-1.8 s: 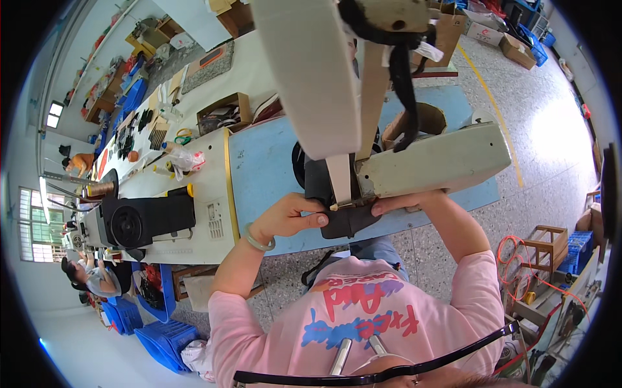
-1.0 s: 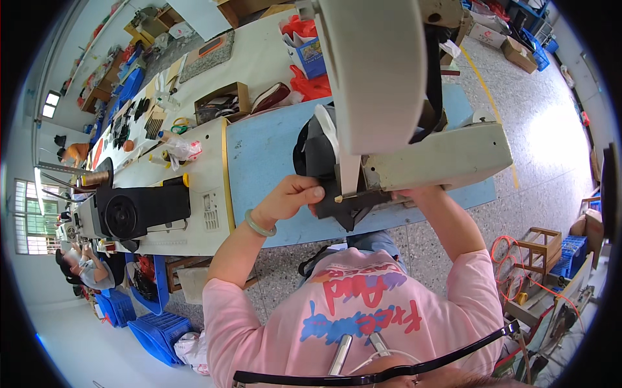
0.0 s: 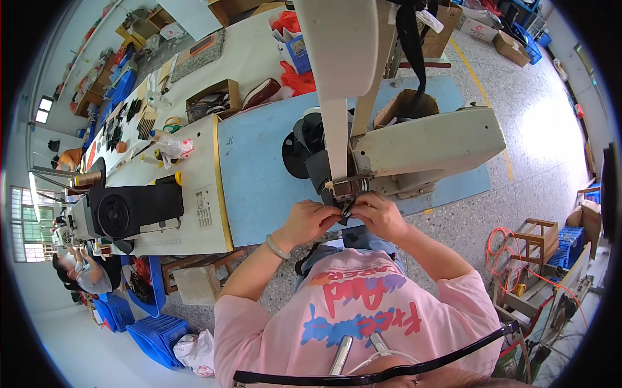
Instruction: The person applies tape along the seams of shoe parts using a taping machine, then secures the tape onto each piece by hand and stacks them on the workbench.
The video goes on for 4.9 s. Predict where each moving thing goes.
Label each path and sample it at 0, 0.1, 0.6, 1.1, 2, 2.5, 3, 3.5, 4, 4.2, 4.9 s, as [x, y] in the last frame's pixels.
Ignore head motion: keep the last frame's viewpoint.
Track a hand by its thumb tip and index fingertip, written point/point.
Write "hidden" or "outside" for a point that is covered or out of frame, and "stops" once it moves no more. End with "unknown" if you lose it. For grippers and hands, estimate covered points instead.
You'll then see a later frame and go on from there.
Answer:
black shoe heel piece: [345, 212] [345, 213] [344, 208] [349, 211] [346, 206] [344, 202] [343, 197] [346, 193] [332, 186] [317, 175] [315, 164]
left hand: [339, 219]/[338, 213] [338, 221]/[334, 214] [327, 210]/[331, 199] [326, 208]/[330, 194] [320, 209]/[317, 210] [317, 205]/[320, 203] [316, 188]/[322, 191] [315, 187]/[320, 194] [309, 178]/[306, 192] [306, 164]/[300, 182] [334, 217]/[339, 209]
right hand: [357, 216]/[355, 210] [358, 218]/[356, 211] [368, 209]/[360, 207] [372, 203]/[368, 194] [371, 193]/[367, 185] [368, 188]/[366, 180] [369, 179]/[364, 162] [375, 173]/[360, 154] [398, 137]/[370, 138] [395, 130]/[369, 133] [359, 216]/[351, 210]

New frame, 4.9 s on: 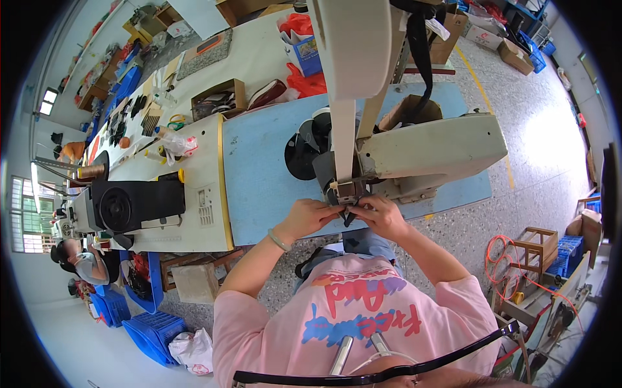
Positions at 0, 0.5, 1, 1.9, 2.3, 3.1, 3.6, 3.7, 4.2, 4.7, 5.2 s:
black shoe heel piece: [348, 214] [348, 214] [353, 211] [350, 206] [349, 208] [347, 204] [352, 202] [351, 202] [349, 198] [346, 192] [324, 176]
left hand: [336, 218]/[341, 210] [333, 215]/[339, 210] [336, 215]/[341, 211] [324, 206]/[329, 198] [317, 205]/[327, 200] [309, 199]/[316, 194] [329, 212]/[321, 216] [324, 214]/[317, 218] [321, 204]/[331, 197] [316, 197]/[326, 190] [312, 172]/[319, 181]
right hand: [361, 218]/[354, 211] [367, 212]/[360, 209] [374, 207]/[368, 204] [367, 206]/[364, 195] [370, 214]/[370, 201] [371, 211]/[370, 196] [370, 193]/[359, 175] [370, 194]/[358, 172] [382, 168]/[368, 153] [391, 149]/[372, 146] [397, 150]/[383, 144]

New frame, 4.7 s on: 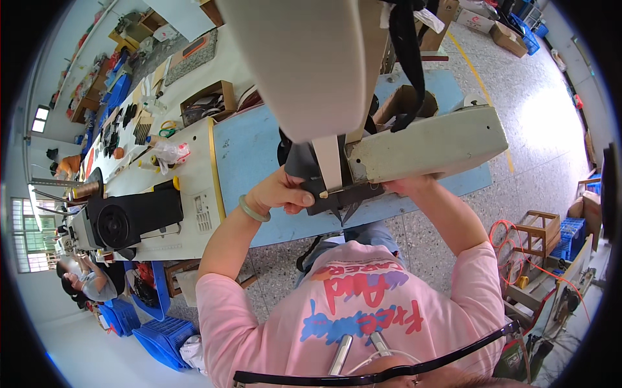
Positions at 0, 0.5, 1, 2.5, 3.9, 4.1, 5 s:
black shoe heel piece: [340, 196] [316, 181] [312, 175] [312, 175] hidden hidden hidden
black shoe heel piece: [346, 213] [346, 213] [344, 212] [343, 213] [332, 197] [311, 184] hidden
tape-linked chain of black shoe pieces: [296, 150] [296, 150] [296, 150] [296, 150] [296, 150] [286, 147] [305, 136]
left hand: [309, 202]/[320, 194] [303, 176]/[312, 185] [338, 219]/[342, 210] [318, 223]/[321, 215] [309, 199]/[319, 189] [304, 175]/[312, 179] [314, 160]/[328, 141]
right hand: [385, 146]/[365, 143] [391, 146]/[376, 141] [359, 216]/[354, 208] [366, 217]/[360, 200] [389, 142]/[373, 154] [402, 126]/[382, 145] [385, 137]/[370, 138]

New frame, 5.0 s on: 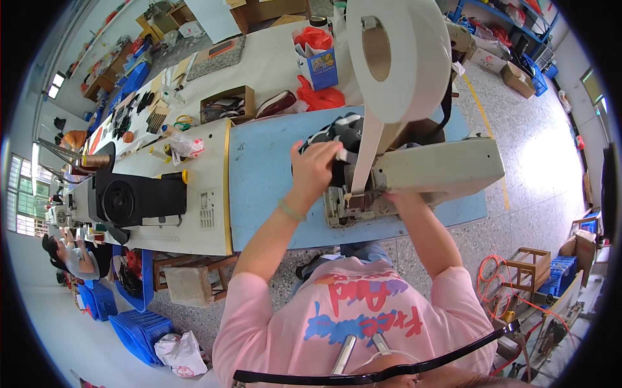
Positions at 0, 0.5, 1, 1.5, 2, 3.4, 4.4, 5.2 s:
tape-linked chain of black shoe pieces: [332, 144] [287, 139] [251, 170] [305, 253] [313, 238] [297, 305] [310, 312] [300, 318]
stack of taped black shoe pieces: hidden hidden hidden hidden hidden [382, 334] [380, 347] [374, 345]
left hand: [328, 172]/[343, 156] [262, 104]/[272, 101] [220, 119]/[233, 108] [306, 257]/[305, 240] [322, 288]/[327, 278] [344, 331]/[354, 328] [350, 321]/[348, 325] [354, 324]/[354, 320]
right hand: [393, 160]/[379, 159] [387, 186]/[384, 184] [358, 248]/[356, 248] [321, 292]/[319, 277] [354, 280]/[347, 264] [373, 350]/[386, 339] [356, 348]/[369, 351] [343, 344]/[362, 350]

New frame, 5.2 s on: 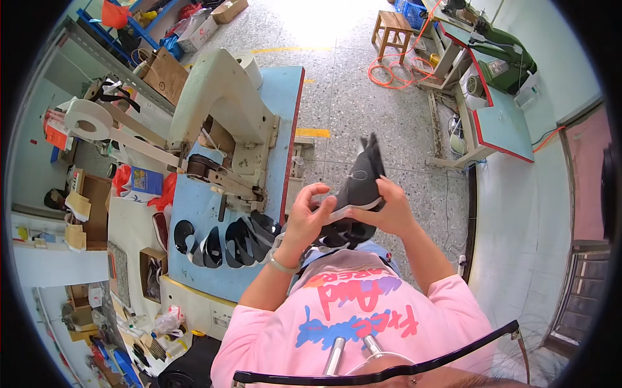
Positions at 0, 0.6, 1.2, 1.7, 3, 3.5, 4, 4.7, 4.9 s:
tape-linked chain of black shoe pieces: [255, 238] [249, 242] [253, 241] [262, 233] [264, 232] [274, 232] [266, 248] [317, 231] [328, 221]
stack of taped black shoe pieces: [363, 181] [358, 181] [419, 162] [375, 178] [367, 184] [397, 181] [341, 234] [390, 192] [400, 175]
left hand: [333, 200]/[333, 200] [344, 210]/[347, 213] [334, 216]/[341, 216] [337, 208]/[342, 212] [349, 211]/[353, 214] [349, 231]/[346, 229] [356, 199]/[357, 197] [359, 226]/[361, 219] [359, 214]/[362, 206]
right hand: [352, 214]/[366, 195] [361, 208]/[372, 192] [404, 172]/[412, 162] [358, 213]/[374, 195] [358, 222]/[374, 193] [416, 170]/[410, 169] [336, 263]/[343, 237] [371, 216]/[399, 198] [379, 186]/[406, 182]

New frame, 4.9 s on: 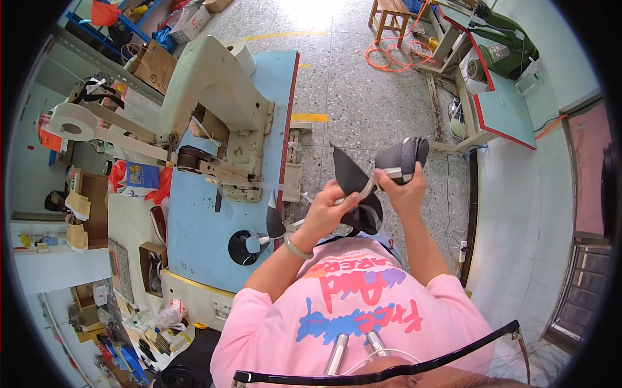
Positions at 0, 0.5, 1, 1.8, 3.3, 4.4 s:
tape-linked chain of black shoe pieces: [326, 209] [349, 209] [459, 159] [365, 251] [347, 371] [366, 361]
stack of taped black shoe pieces: [400, 160] [395, 155] [522, 172] [399, 212] [238, 293] [238, 293]
stack of taped black shoe pieces: hidden hidden hidden hidden outside [250, 373]
left hand: [358, 201]/[360, 192] [379, 186]/[381, 181] [458, 189]/[460, 172] [369, 282]/[362, 274] [345, 385]/[337, 379] [358, 375]/[356, 371]
right hand: [379, 172]/[406, 168] [383, 206]/[404, 159] [486, 201]/[517, 178] [397, 203]/[394, 174] outside [255, 356]/[253, 346]

